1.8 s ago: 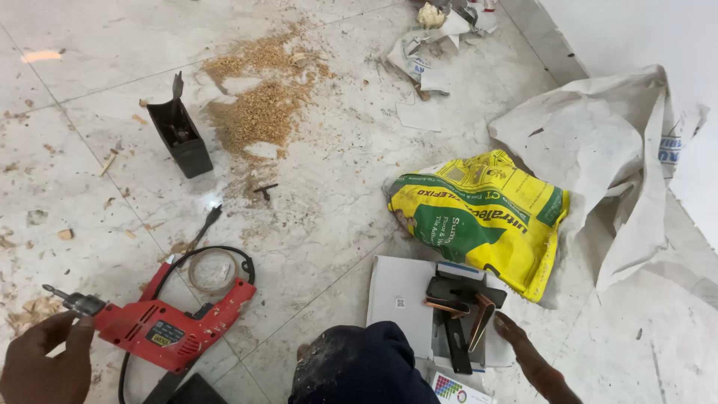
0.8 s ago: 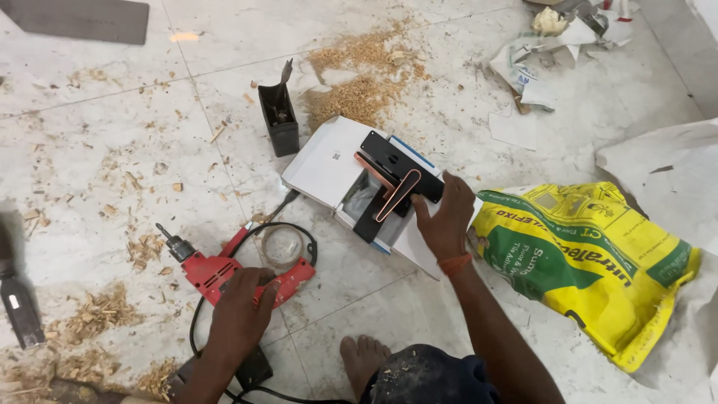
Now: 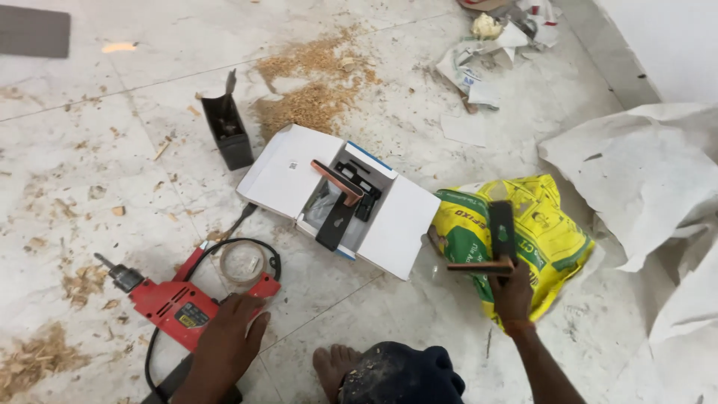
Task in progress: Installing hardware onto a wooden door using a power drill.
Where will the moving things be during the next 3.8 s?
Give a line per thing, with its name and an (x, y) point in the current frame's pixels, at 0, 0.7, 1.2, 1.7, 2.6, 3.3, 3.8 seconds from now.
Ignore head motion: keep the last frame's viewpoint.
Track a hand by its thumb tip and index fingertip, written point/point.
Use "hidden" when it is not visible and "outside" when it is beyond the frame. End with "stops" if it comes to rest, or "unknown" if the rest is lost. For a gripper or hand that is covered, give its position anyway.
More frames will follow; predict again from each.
black and copper door handle: (503, 238) (502, 232) (496, 251) stops
black and copper door handle: (339, 213) (339, 213) (339, 223) (449, 232) (528, 251) stops
clear plastic hardware packet: (321, 206) (321, 206) (321, 206) (321, 206) (321, 206) (329, 228) (272, 294)
left hand: (264, 318)/(259, 304) (261, 312)/(254, 299) (251, 327)/(243, 309) (220, 321)/(217, 306) (269, 335)/(265, 322) (271, 336)/(266, 323) (286, 312)/(274, 281)
right hand: (488, 261)/(506, 253) (493, 265)/(516, 253) (317, 224)/(352, 205) (437, 259)/(455, 231) (362, 268)/(363, 245) (323, 235)/(333, 224) (280, 299)/(275, 289)

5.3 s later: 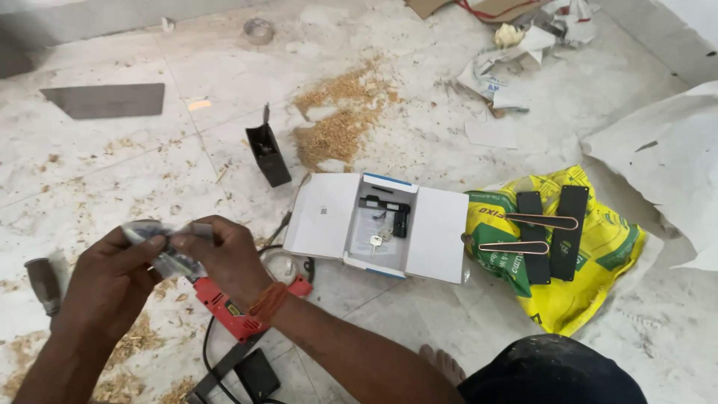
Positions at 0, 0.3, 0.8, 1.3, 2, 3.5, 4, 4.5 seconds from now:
clear plastic hardware packet: (168, 247) (183, 238) (213, 220) (227, 190) (200, 206) (183, 210) hidden hidden
square metal spindle: hidden hidden (220, 234) (235, 204) (207, 218) hidden hidden hidden
left hand: (159, 238)/(167, 233) (167, 226)/(177, 227) (201, 223)/(204, 209) (203, 196)/(212, 188) (177, 191)/(185, 200) (156, 175)/(169, 194) (131, 164)/(160, 191) (85, 166)/(116, 183)
right hand: (178, 240)/(182, 238) (193, 229)/(197, 233) (234, 208)/(222, 208) (252, 192)/(244, 189) (222, 206)/(214, 202) (186, 196)/(186, 210) (184, 188)/(180, 204) (114, 201)/(112, 219)

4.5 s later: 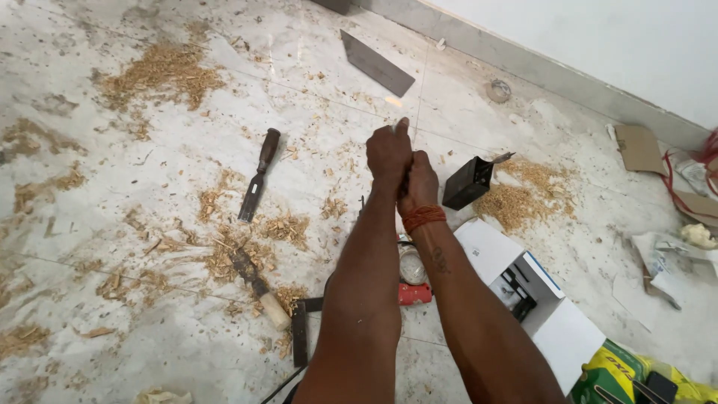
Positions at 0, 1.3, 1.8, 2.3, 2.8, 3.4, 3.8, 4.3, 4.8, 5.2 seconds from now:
clear plastic hardware packet: hidden (467, 249) (484, 258) (466, 252) (443, 245) (447, 241) (449, 236) (454, 232) (468, 215) (444, 224)
square metal spindle: hidden hidden hidden hidden (444, 245) (457, 242) (451, 243) (453, 239) (478, 234) (444, 226)
left hand: (404, 119)/(397, 138) (478, 245)/(467, 244) (485, 259)/(480, 251) (470, 248)/(471, 229) (439, 236)/(447, 233) (455, 224)/(449, 229) (463, 219)/(456, 233) (459, 210)/(450, 226) (483, 222)/(478, 222) (455, 178)/(440, 202)
right hand: (416, 152)/(411, 162) (486, 254)/(474, 244) (488, 249)/(472, 239) (478, 253)/(462, 246) (469, 255)/(453, 253) (466, 259)/(460, 249) (449, 264)/(444, 264) (454, 251)/(452, 259) (485, 245)/(473, 253) (452, 232)/(443, 241)

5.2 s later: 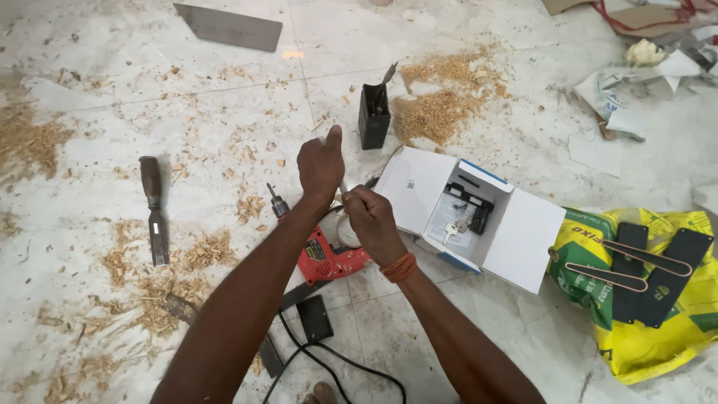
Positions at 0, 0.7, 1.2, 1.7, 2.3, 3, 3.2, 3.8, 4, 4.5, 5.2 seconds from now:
square metal spindle: (343, 189) (380, 186) (408, 185) (293, 193) (374, 228) hidden hidden hidden hidden hidden (359, 215)
bunch of black screws: hidden hidden hidden (407, 222) (414, 221) (407, 225) (407, 226) (409, 224) (409, 223) (409, 222) (431, 218)
left hand: (337, 126)/(336, 160) (338, 137)/(344, 172) (395, 282)/(374, 254) (281, 128)/(294, 135) (395, 237)/(397, 215) (392, 240)/(392, 221) (392, 244)/(394, 228) (390, 244)/(397, 226) (391, 243)/(396, 227) (390, 243)/(398, 228) (377, 222)/(370, 223)
right hand: (348, 196)/(342, 210) (359, 196)/(348, 215) (427, 198)/(422, 223) (450, 190)/(390, 185) (450, 190)/(401, 167) (444, 191)/(392, 170) (444, 189)/(395, 168) (444, 189)/(396, 168) (445, 188)/(396, 168) (443, 189)/(396, 168) (458, 195)/(456, 205)

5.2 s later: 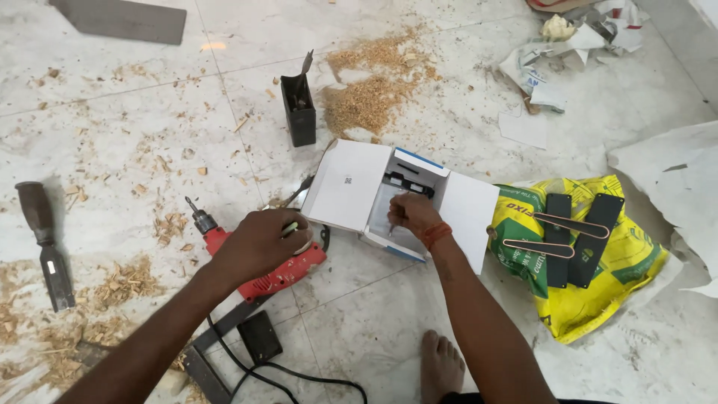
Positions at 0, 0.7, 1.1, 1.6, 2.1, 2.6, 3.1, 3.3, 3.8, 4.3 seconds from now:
square metal spindle: (289, 229) (282, 253) (331, 237) hidden hidden hidden hidden hidden hidden hidden
bunch of black screws: (367, 225) (383, 220) stops
small clear screw pouch: hidden hidden hidden (406, 204) (383, 202) (349, 198) (285, 201) (286, 194) (280, 188) (275, 182)
left hand: (309, 234)/(303, 236) (304, 218)/(307, 219) (338, 218)/(335, 219) (301, 213)/(302, 218) (286, 214)/(288, 219) (326, 199)/(328, 200) (280, 183)/(284, 184) (290, 197)/(286, 201) (264, 163)/(264, 174) (257, 159)/(264, 160)
right hand: (396, 192)/(396, 203) (385, 197)/(382, 199) (334, 247)/(334, 247) (416, 189)/(413, 194) (408, 198)/(408, 198) (369, 189)/(362, 186) (299, 208)/(293, 203) (285, 205)/(281, 199) (262, 201)/(273, 209) (267, 185)/(260, 185)

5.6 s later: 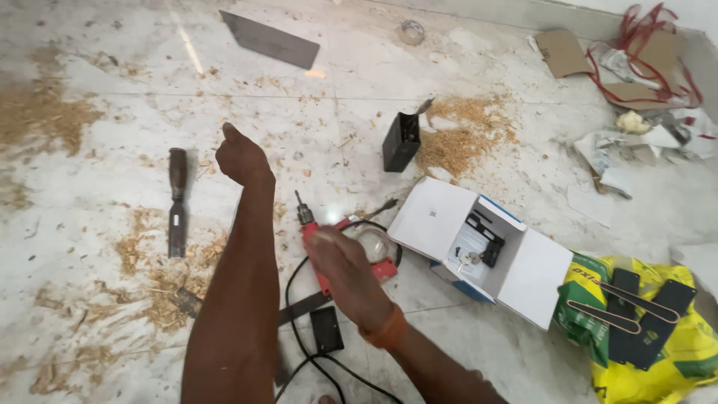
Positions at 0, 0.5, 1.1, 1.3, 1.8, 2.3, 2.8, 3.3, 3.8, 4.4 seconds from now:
small clear screw pouch: hidden (364, 190) (371, 202) (375, 189) (382, 200) (388, 212) (400, 218) hidden hidden hidden
few small dark screws: hidden hidden hidden hidden hidden hidden hidden (406, 229) (453, 231) (442, 222)
left hand: (224, 124)/(245, 142) (369, 182)/(373, 178) (375, 181)/(374, 187) (375, 180)/(372, 183) (324, 168)/(322, 173) (382, 204)/(389, 200) (399, 217)/(400, 206) (384, 183)/(380, 180) (397, 217)/(396, 216) (428, 206)/(449, 217)
right hand: (312, 235)/(323, 260) (397, 215)/(394, 209) (384, 194)/(384, 196) (377, 192)/(382, 197) (339, 311)/(344, 301) (420, 211)/(398, 210) (412, 208)/(399, 208) (434, 212)/(404, 203) (485, 219)/(453, 200) (470, 214)/(454, 196)

